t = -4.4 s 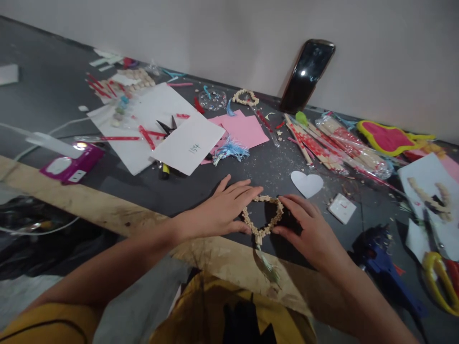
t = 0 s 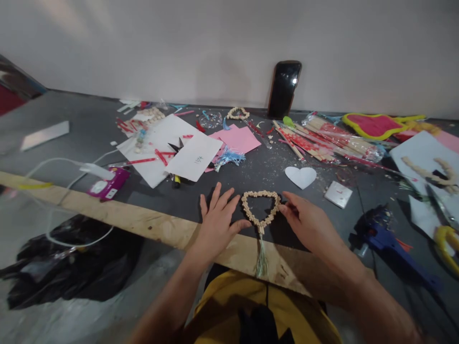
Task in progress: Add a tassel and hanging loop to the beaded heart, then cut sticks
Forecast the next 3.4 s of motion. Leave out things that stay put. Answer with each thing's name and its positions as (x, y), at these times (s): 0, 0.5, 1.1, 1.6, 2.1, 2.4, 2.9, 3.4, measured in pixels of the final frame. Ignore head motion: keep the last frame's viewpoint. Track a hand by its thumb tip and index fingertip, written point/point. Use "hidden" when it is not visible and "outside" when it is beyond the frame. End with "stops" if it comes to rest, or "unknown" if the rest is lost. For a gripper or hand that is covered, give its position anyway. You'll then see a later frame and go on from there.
left hand: (250, 220)/(240, 197) (251, 216)/(244, 197) (251, 215)/(244, 197) (239, 208)/(234, 189) (215, 166)/(213, 174) (254, 142)/(242, 155) (332, 162)/(337, 164) (350, 174)/(353, 171)
right hand: (282, 205)/(281, 193) (278, 206)/(276, 197) (279, 207)/(275, 197) (311, 211)/(293, 203) (412, 205)/(401, 201) outside outside (401, 269)/(409, 263)

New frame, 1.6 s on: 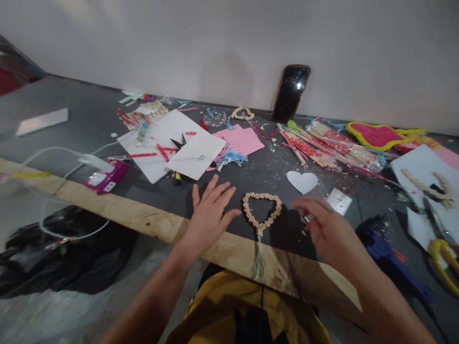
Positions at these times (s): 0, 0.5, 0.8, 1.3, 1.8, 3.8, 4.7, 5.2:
left hand: (239, 209)/(236, 190) (219, 166)/(217, 174) (259, 145)/(246, 157) (335, 170)/(340, 172) (352, 183)/(354, 180) (243, 220)/(256, 211) (252, 221)/(276, 210) (252, 220)/(276, 209)
right hand: (312, 217)/(294, 208) (412, 218)/(401, 214) outside outside (395, 279)/(403, 274) unknown

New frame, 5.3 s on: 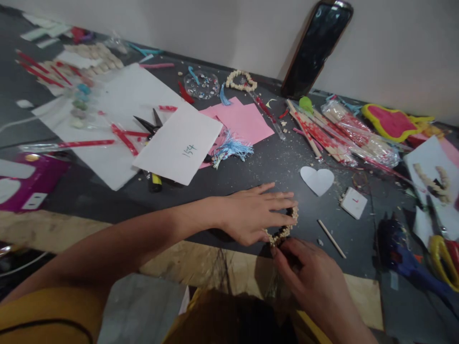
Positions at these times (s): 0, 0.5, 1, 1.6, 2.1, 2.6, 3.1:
left hand: (268, 238)/(295, 223) (267, 238)/(293, 223) (267, 236)/(292, 223) (269, 235)/(291, 223) (268, 236)/(292, 223) (268, 236)/(293, 224) (274, 248)/(303, 223)
right hand: (277, 249)/(282, 260) (287, 265)/(271, 259) (284, 256)/(271, 255) (281, 254)/(271, 253) (281, 249)/(271, 251) (287, 262)/(273, 257) (395, 329)/(375, 312)

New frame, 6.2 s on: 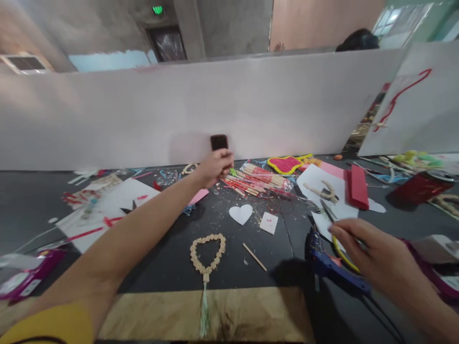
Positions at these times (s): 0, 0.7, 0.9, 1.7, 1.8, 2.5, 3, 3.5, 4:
small white square thread card: (268, 223) (267, 224) (268, 225) (264, 226) (264, 226) (264, 226) (271, 213) (282, 175) (266, 192)
thin red thread: hidden (267, 195) (265, 196) (283, 198) (284, 204) (272, 208) (272, 193) (282, 158) (286, 166)
left hand: (236, 156)/(232, 159) (238, 189)/(231, 198) (230, 187)/(225, 195) (275, 209)/(281, 200) (283, 211)/(287, 211) (242, 218)/(241, 221) (224, 194)/(222, 197) (260, 168)/(260, 157) (273, 168)/(275, 173)
right hand: (332, 231)/(329, 229) (300, 175)/(302, 180) (302, 187)/(306, 191) (292, 193)/(295, 196) (291, 193)/(292, 196) (305, 201)/(305, 204) (285, 193)/(281, 196) (292, 160)/(294, 165) (302, 165)/(304, 170)

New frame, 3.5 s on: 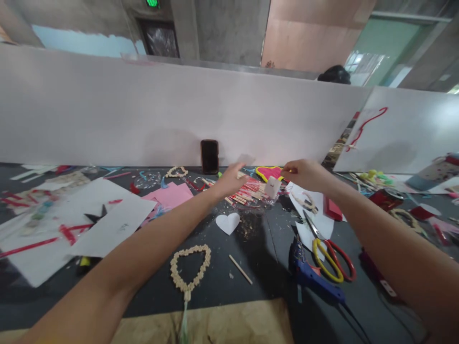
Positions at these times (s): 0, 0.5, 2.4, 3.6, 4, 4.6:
small white square thread card: (273, 187) (255, 202) (245, 203) stops
thin red thread: (273, 170) (276, 178) (313, 152) (303, 154) (269, 202) (234, 201)
left hand: (251, 178)/(251, 167) (263, 180)/(265, 184) (315, 165)/(319, 168) (301, 181)/(303, 190) (227, 200)/(229, 208) (225, 195)/(228, 195)
right hand: (282, 173)/(282, 177) (290, 179)/(292, 183) unknown

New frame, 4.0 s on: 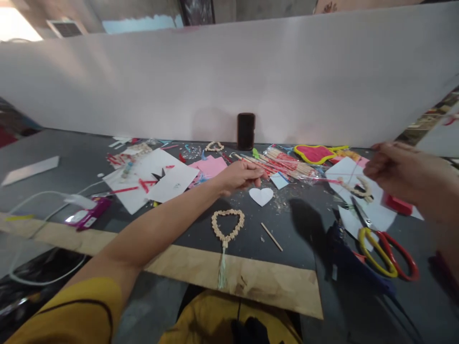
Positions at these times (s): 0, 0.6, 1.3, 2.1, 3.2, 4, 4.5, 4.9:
scissors with yellow and red handles: (374, 242) (379, 245) (396, 241) (345, 221) (420, 193) (441, 191) (447, 193) (416, 214)
thin red thread: (316, 178) (274, 174) (297, 150) (334, 138) (323, 175) (324, 180) (314, 182) (304, 172)
left hand: (268, 171)/(269, 179) (265, 166)/(268, 167) (288, 133)/(292, 134) (325, 97)/(329, 97) (316, 165)/(317, 168) (315, 181)/(315, 185) (309, 184)/(306, 190) (300, 171)/(299, 177)
right hand: (365, 152)/(365, 157) (400, 241)/(406, 250) (406, 247)/(400, 231) (373, 204)/(321, 206) (453, 175)/(379, 180) outside/(393, 175) outside/(399, 180) unknown

